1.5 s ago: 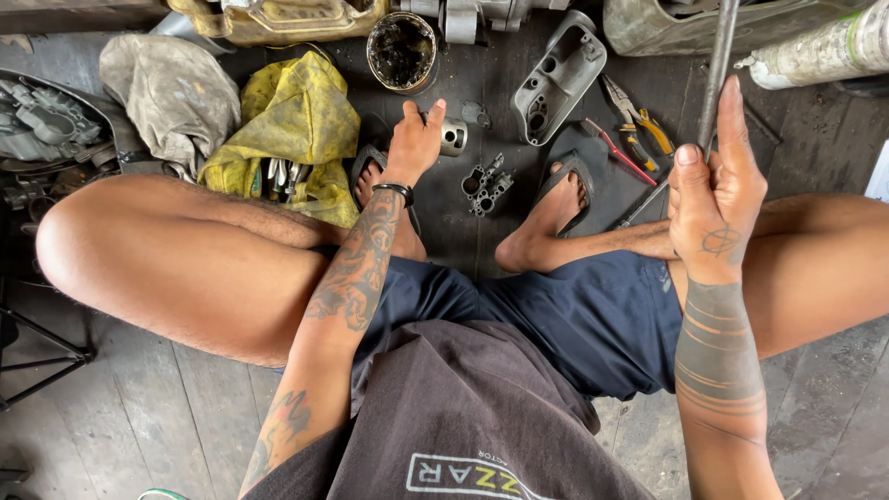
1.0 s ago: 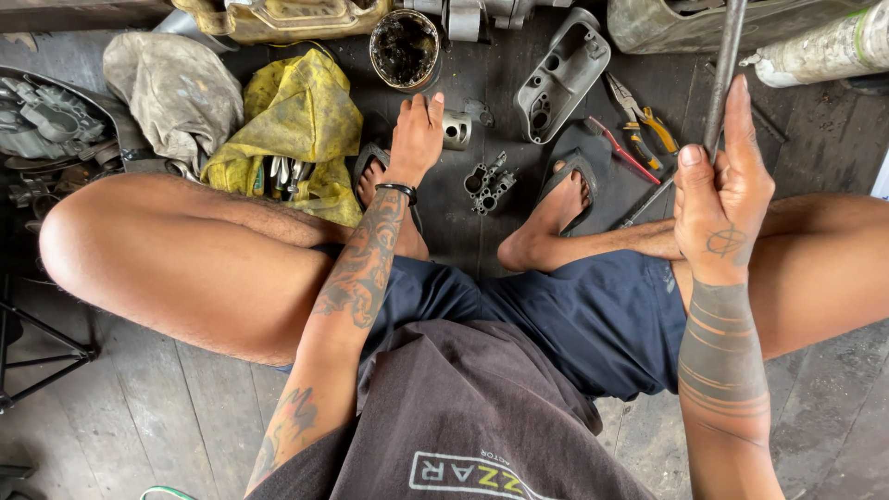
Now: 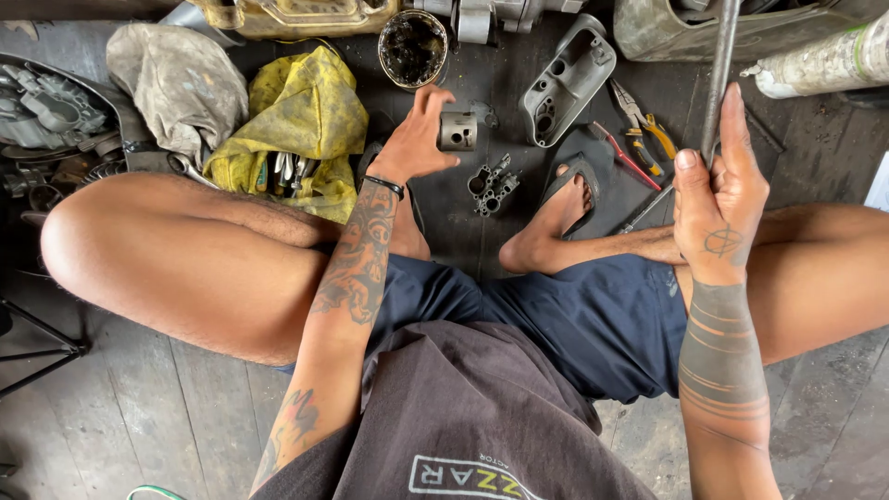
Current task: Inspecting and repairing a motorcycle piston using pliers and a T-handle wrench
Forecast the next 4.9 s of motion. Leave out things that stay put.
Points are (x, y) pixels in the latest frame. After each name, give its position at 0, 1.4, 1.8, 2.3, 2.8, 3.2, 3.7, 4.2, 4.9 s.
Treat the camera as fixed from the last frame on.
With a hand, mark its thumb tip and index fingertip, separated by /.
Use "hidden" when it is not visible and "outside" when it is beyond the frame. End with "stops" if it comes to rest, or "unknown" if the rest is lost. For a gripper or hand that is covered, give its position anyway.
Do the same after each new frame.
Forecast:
silver metal piston: (457, 132) (473, 127) (478, 110) (473, 108) (474, 103) (472, 102) (480, 98) stops
steel T-handle wrench: (724, 62) (703, 74) (667, 72) (598, 118) (591, 141) (573, 148) (534, 159) (523, 161) (516, 163)
left hand: (452, 157)/(449, 102) (453, 131)/(462, 111) (466, 123)/(468, 91) (466, 132)/(463, 87) (471, 127)/(473, 78) (470, 127)/(472, 78) (478, 124)/(481, 77) (481, 120)/(486, 73) (483, 118)/(485, 68)
right hand: (684, 157)/(734, 91) (676, 156)/(714, 93) (651, 150)/(680, 88) (601, 182)/(614, 130) (591, 208)/(603, 160) (577, 211)/(587, 163) (549, 221)/(546, 178) (528, 213)/(531, 167) (525, 220)/(528, 178)

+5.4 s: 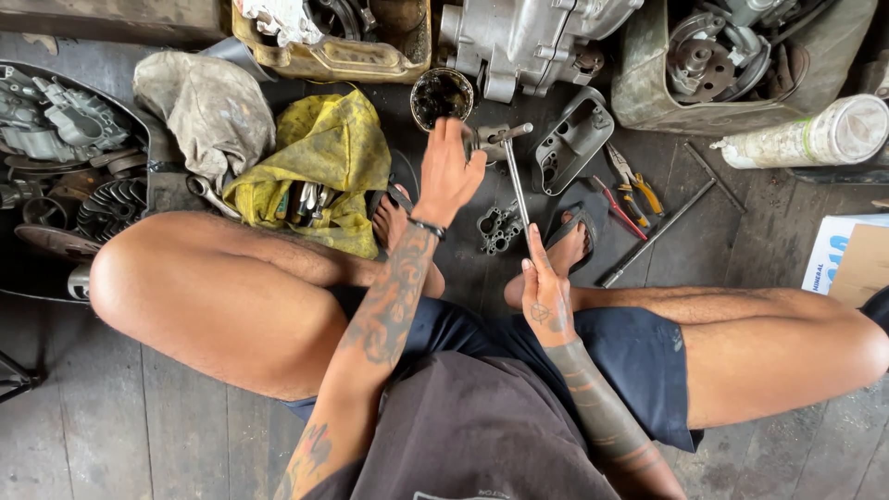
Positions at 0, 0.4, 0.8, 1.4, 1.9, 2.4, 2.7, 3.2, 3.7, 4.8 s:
steel T-handle wrench: (524, 211) (514, 209) (510, 213) (473, 215) stops
yellow-handled long-nose pliers: (631, 182) (631, 182) (631, 182) (631, 182) (626, 181) (608, 154) (583, 141) (557, 138) (555, 153) (567, 132)
left hand: (478, 153)/(474, 135) (515, 193)/(532, 198) (512, 188)/(527, 201) (486, 194)/(500, 207) (485, 195)/(496, 209) (481, 193)/(494, 210) (479, 195)/(492, 212) (479, 198)/(491, 215) (478, 200)/(489, 217) (476, 198)/(482, 213)
right hand: (527, 260)/(532, 217) (514, 262)/(522, 221) (505, 272)/(518, 231) (675, 206)/(685, 189) (621, 213)/(649, 189) (597, 220)/(624, 151) (571, 209)/(581, 143) (562, 213)/(567, 144) (561, 222)/(562, 162) (562, 218)/(576, 145)

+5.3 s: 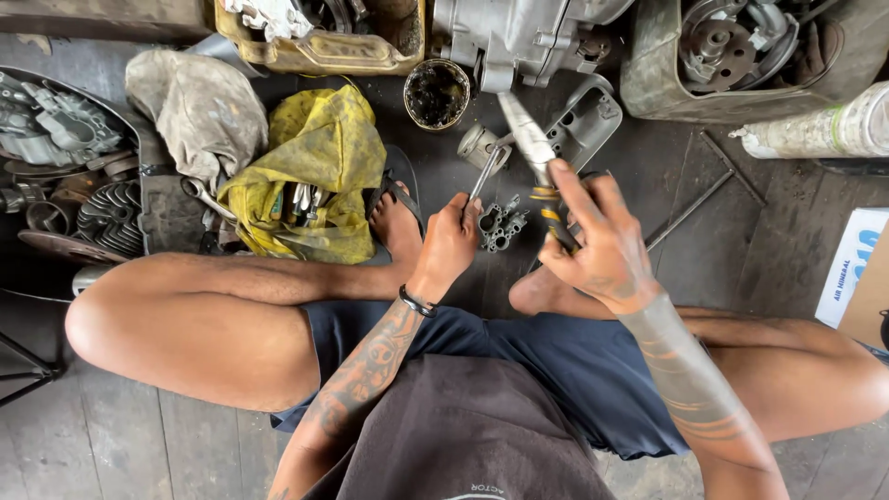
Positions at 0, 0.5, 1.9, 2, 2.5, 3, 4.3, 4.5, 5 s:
silver metal piston: (482, 147) (482, 147) (482, 147) (482, 147) (482, 147) (482, 144) (789, 236) (756, 281) (666, 473)
steel T-handle wrench: (464, 215) (465, 219) (456, 209) (457, 212) (454, 210) (458, 208) (474, 226) (474, 237) (439, 355)
yellow-handled long-nose pliers: (546, 174) (546, 155) (672, 201) (659, 204) (691, 197) stops
left hand: (471, 202)/(479, 211) (473, 208)/(473, 206) (468, 203)/(470, 210) (466, 200)/(471, 209) (461, 197)/(470, 213) (463, 199)/(476, 215) (486, 216)/(510, 191) (504, 226)/(507, 215) (502, 295)/(442, 335)
right hand: (552, 236)/(561, 164) (555, 232)/(571, 151) (655, 234)/(679, 200) (643, 233)/(666, 200) (483, 194)/(513, 135) (473, 175)/(492, 139) (595, 214)/(687, 153) (588, 255)/(658, 191) (575, 402)/(587, 403)

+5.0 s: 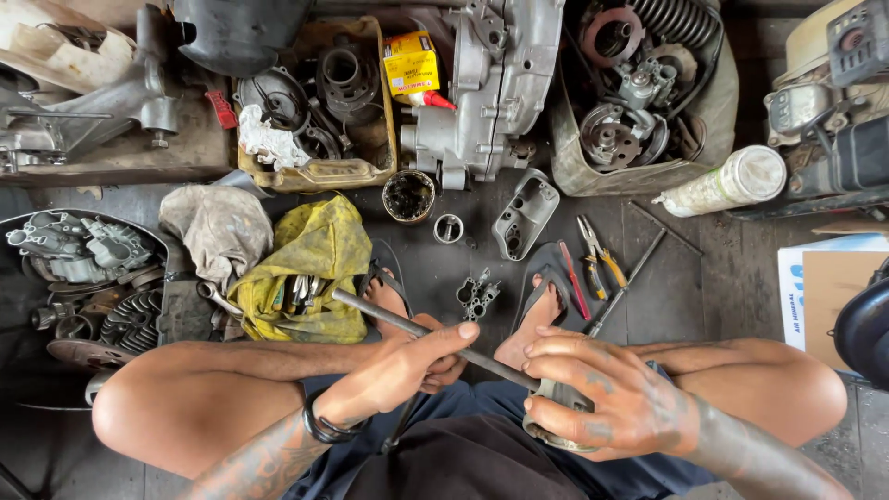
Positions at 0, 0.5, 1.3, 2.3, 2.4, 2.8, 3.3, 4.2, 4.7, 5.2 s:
silver metal piston: (558, 412) (504, 318) (465, 249) (564, 288) (568, 292) (577, 301) (534, 278) (510, 249) (500, 248) (407, 186)
steel T-handle wrench: (417, 382) (308, 325) (298, 305) (409, 268) (418, 271) (468, 265) (477, 290) (494, 311) (442, 278) (410, 265)
left hand: (463, 327)/(418, 366) (357, 314)/(363, 332) (282, 244)/(281, 303) (432, 242)/(422, 265) (446, 250)/(426, 270) (522, 298)/(467, 291) (500, 249)/(496, 267) (469, 245)/(490, 260) (500, 280)/(469, 266) (397, 213)/(396, 203)
right hand: (530, 410)/(531, 401) (595, 376)/(606, 377) (466, 268)/(473, 226) (567, 328)/(617, 287) (566, 331)/(623, 291) (566, 335)/(634, 299) (526, 321)/(598, 260) (483, 320)/(531, 221) (513, 290)/(540, 202) (440, 317)/(437, 314)

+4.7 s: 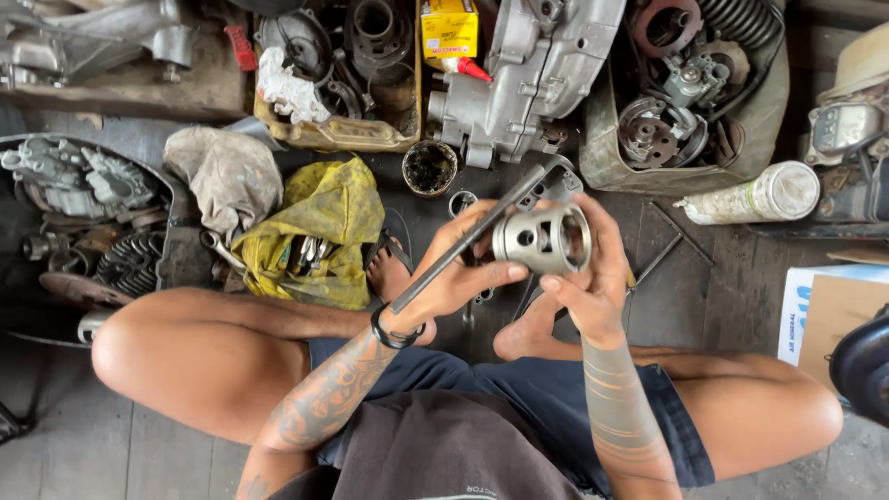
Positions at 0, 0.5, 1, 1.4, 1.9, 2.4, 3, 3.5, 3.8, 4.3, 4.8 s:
silver metal piston: (542, 239) (431, 164) (407, 192) (405, 196) (264, 167) (237, 175) (265, 172) (282, 168) (291, 165) (322, 164) (392, 179)
steel T-handle wrench: (475, 264) (423, 249) (418, 265) (443, 243) (471, 254) (483, 199) (403, 113) (400, 62) (396, 57) (386, 71) (386, 71)
left hand: (521, 272)/(489, 254) (418, 190)/(417, 179) (393, 214)/(410, 190) (350, 203)/(387, 179) (256, 178)/(239, 152) (207, 188)/(229, 169) (238, 180)/(259, 170) (260, 174)/(278, 166) (268, 171)/(284, 165) (303, 170)/(320, 162) (364, 179)/(388, 164)
right hand: (532, 284)/(572, 196) (443, 302)/(440, 300) (455, 318)/(457, 328) (466, 314)/(462, 312) (506, 317)/(500, 317) (512, 260)/(509, 253) (425, 180)/(430, 169) (417, 123)/(423, 112) (405, 142)/(420, 112) (609, 266)/(609, 257) (599, 265)/(621, 245)

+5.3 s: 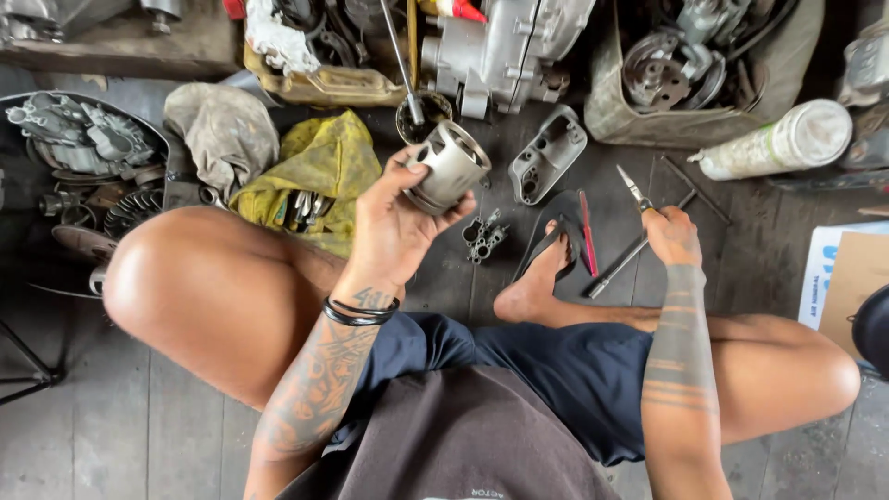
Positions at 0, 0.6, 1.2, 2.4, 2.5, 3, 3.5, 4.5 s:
silver metal piston: (444, 167) (465, 119) (398, 68) (431, 106) (434, 114) (440, 119) (461, 130) (448, 148)
yellow-handled long-nose pliers: (645, 206) (707, 193) (551, 196) (523, 225) (519, 227) (511, 240) (525, 250) (522, 261)
left hand: (419, 167)/(425, 150) (467, 169)/(446, 56) (349, 53)/(408, 59) (394, 105)/(430, 89) (395, 115)/(434, 92) (402, 128)/(441, 101) (430, 141)/(465, 96) (472, 200)/(467, 104)
right hand: (645, 220)/(650, 219) (681, 287)/(683, 218) (546, 265)/(556, 241) (534, 286)/(537, 272) (532, 287)/(534, 272) (523, 313)/(524, 284) (514, 313)/(489, 287) (499, 294)/(491, 299)

